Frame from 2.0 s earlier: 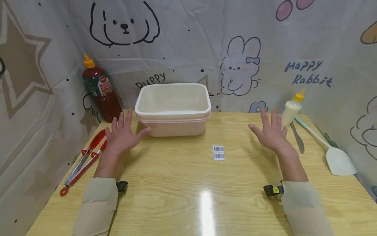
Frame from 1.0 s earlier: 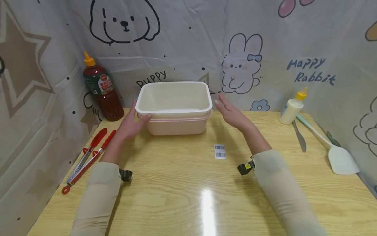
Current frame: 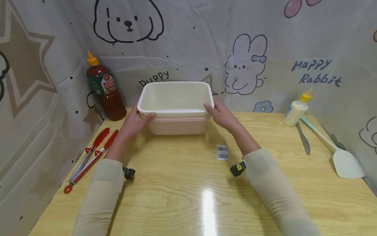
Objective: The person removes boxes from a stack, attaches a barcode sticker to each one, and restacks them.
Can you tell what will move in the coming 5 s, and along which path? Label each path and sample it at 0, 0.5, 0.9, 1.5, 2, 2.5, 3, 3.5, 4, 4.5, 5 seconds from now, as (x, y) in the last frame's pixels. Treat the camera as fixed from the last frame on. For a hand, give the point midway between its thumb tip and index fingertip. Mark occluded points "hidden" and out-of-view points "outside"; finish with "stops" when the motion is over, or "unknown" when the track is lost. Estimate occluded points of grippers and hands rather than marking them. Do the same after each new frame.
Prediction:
white plastic box: (176, 101) (175, 99) (174, 94) (176, 85) (181, 80) (191, 79) (212, 80) (232, 80) (254, 84) (264, 91) (262, 100)
left hand: (149, 105) (148, 102) (146, 96) (145, 83) (148, 76) (159, 75) (180, 74) (202, 75) (221, 79) (233, 87) (231, 96)
right hand: (205, 100) (204, 96) (204, 88) (210, 72) (215, 65) (227, 64) (250, 62) (273, 64) (298, 68) (307, 76) (301, 87)

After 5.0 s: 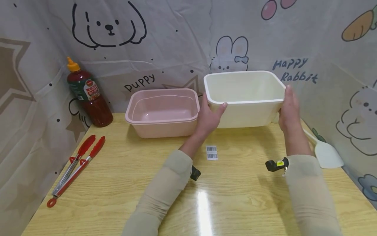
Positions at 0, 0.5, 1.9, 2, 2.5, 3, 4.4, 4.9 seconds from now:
white plastic box: (245, 100) (239, 109) stops
left hand: (216, 96) (213, 104) (212, 108) (212, 108) (214, 115) (207, 128) (190, 140) unknown
right hand: (281, 86) (273, 95) (277, 97) (276, 96) (262, 92) (244, 108) (212, 148) (211, 151)

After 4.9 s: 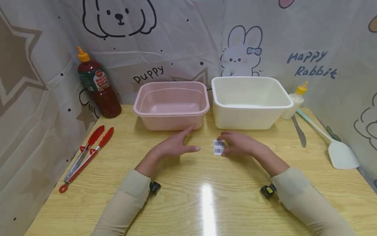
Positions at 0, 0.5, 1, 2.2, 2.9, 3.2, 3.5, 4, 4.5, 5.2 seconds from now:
barcode sticker: (219, 151) (216, 150) (205, 145) (194, 138) stops
sticker backing sheet: (219, 147) (216, 149) (205, 145) (194, 142) (194, 144) (194, 146) (194, 148) stops
right hand: (219, 146) (216, 148) (206, 144) (196, 137) (197, 137) stops

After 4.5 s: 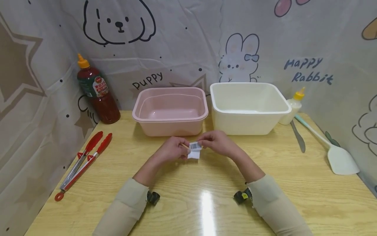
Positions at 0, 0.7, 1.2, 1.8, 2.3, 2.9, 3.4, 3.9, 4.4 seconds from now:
barcode sticker: (196, 146) (196, 144) (197, 141) (197, 140) (194, 140) (184, 135) (178, 132) (180, 132) (180, 130)
left hand: (190, 149) (189, 151) (189, 150) (190, 152) (191, 141) (179, 135) (173, 132) (176, 132) (176, 130)
right hand: (197, 142) (197, 140) (198, 138) (199, 137) (196, 138) (188, 135) (183, 132) stops

